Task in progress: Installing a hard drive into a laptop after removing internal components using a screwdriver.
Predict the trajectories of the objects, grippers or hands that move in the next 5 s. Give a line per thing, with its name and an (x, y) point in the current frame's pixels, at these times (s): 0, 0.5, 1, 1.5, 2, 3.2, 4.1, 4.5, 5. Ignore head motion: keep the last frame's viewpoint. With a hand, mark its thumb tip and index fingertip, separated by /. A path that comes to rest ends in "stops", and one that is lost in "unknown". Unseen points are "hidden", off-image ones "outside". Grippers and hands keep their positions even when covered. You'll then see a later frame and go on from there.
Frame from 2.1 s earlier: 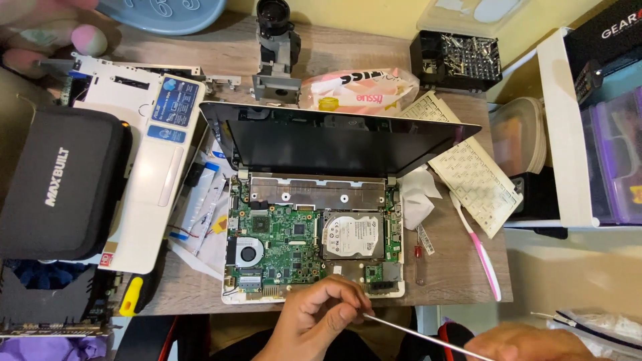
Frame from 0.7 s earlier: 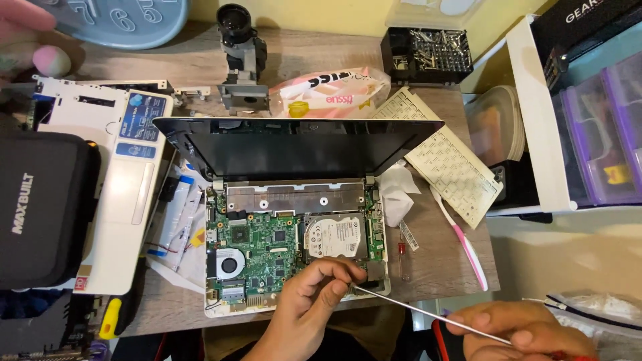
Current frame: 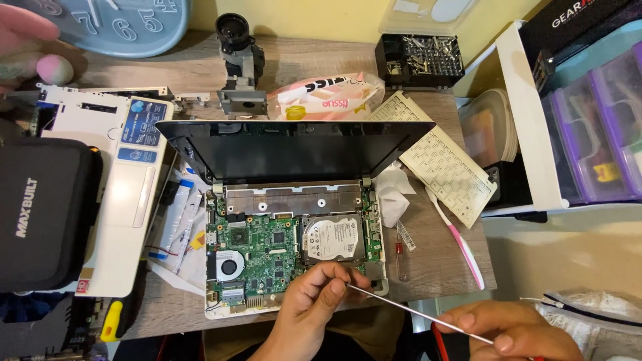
long red-handled screwdriver: (473, 335) (482, 326) (503, 312) (493, 304) (445, 297) (434, 277) (427, 267) (422, 271) (425, 279)
left hand: (341, 280)/(350, 284) (338, 276)/(347, 279) (341, 280)/(348, 275) (313, 274)/(330, 263) (340, 283)/(347, 258) (397, 274)/(385, 275) (374, 264)/(402, 259) (376, 264)/(401, 263) (381, 268)/(401, 265)
right hand: (503, 360)/(491, 335) (493, 329)/(491, 319) (497, 311)/(501, 296) (468, 290)/(462, 289) (409, 283)/(417, 278) (404, 287)/(434, 243) (424, 267)/(438, 250) (420, 284)/(436, 250) (438, 289)/(442, 268)

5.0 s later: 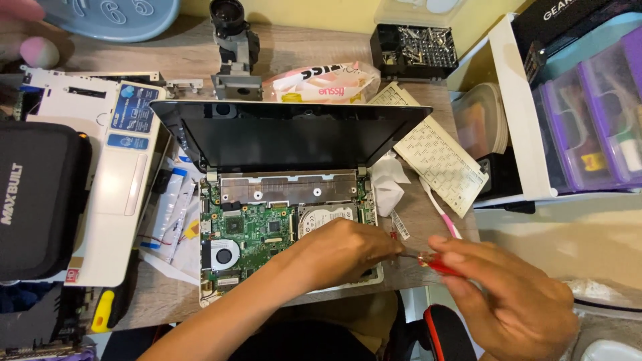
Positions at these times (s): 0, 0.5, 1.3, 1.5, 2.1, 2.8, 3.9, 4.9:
long red-handled screwdriver: (431, 262) (429, 260) (418, 279) (414, 273) (440, 269) (478, 272) (509, 277) (497, 284)
left hand: (384, 256)/(403, 252) (378, 257)/(404, 253) (354, 251)/(360, 248) (354, 252)/(359, 248) (358, 247)/(358, 243) (359, 243)/(361, 239) (360, 241)/(366, 236) (354, 230)/(355, 225)
right hand: (445, 271)/(449, 251) (430, 269)/(449, 246) (415, 290)/(440, 274) (422, 297)/(427, 274) (450, 274)/(468, 259) (512, 284)/(549, 272) (569, 303)/(625, 295) (554, 308)/(604, 313)

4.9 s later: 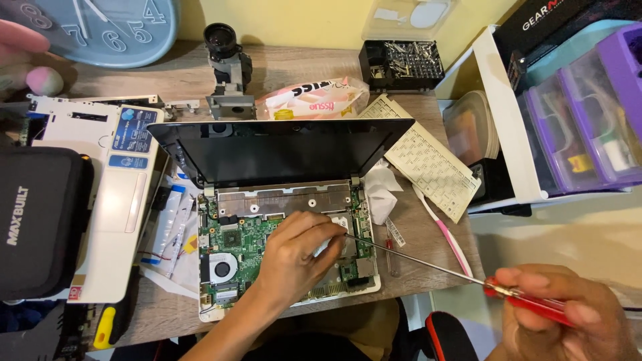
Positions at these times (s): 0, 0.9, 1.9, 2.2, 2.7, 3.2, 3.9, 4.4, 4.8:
long red-handled screwdriver: (481, 284) (494, 281) (430, 257) (429, 256) (456, 254) (464, 255) (483, 266) (486, 266) (492, 266)
left hand: (344, 237)/(344, 232) (336, 232)/(340, 223) (344, 250)/(345, 248) (344, 250)/(345, 247) (346, 254)/(346, 242) (347, 248)/(348, 242) (337, 245)/(342, 238) (340, 248)/(346, 239) (340, 249)/(347, 242)
right hand: (537, 306)/(582, 307) (550, 300)/(597, 291) (443, 254)/(469, 237) (442, 253)/(466, 236) (486, 255)/(515, 237) (502, 256)/(533, 239) (534, 279)/(573, 261) (543, 284)/(580, 262) (548, 281)/(585, 260)

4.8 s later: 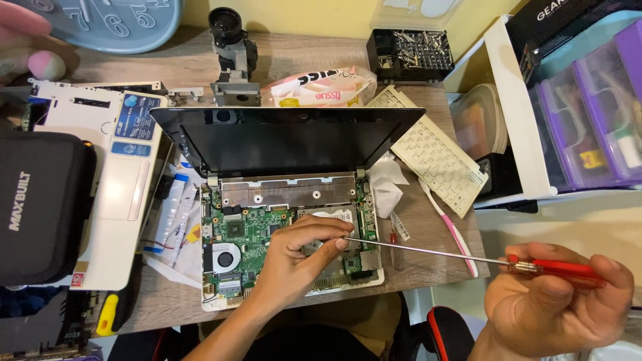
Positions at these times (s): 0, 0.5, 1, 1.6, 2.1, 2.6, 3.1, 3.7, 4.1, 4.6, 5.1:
long red-handled screwdriver: (500, 263) (493, 260) (503, 263) (457, 257) (447, 254) (447, 253) (446, 253) (447, 255) (445, 255) (452, 257) (473, 258)
left hand: (345, 242)/(352, 236) (344, 243)/(348, 237) (343, 241)/(345, 225) (350, 249)/(350, 248) (351, 250)/(348, 247) (350, 249)/(347, 247) (350, 249)/(347, 247) (348, 247)/(347, 248) (349, 248)/(348, 247) stops
right hand: (558, 279)/(596, 258) (543, 276)/(583, 254) (560, 278)/(595, 255) (477, 254)/(505, 240) (466, 249)/(494, 236) (465, 248)/(491, 235) (463, 248)/(493, 237) (464, 253)/(492, 239) (462, 251)/(489, 239) (473, 256)/(503, 241) (508, 255)/(538, 240)

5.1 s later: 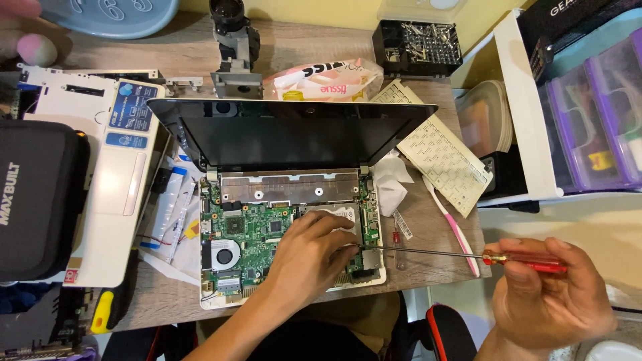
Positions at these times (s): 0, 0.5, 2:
long red-handled screwdriver: (481, 257) (518, 276) (520, 270)
right hand: (519, 254)/(550, 239) (583, 293)/(619, 267) (579, 284)/(614, 258)

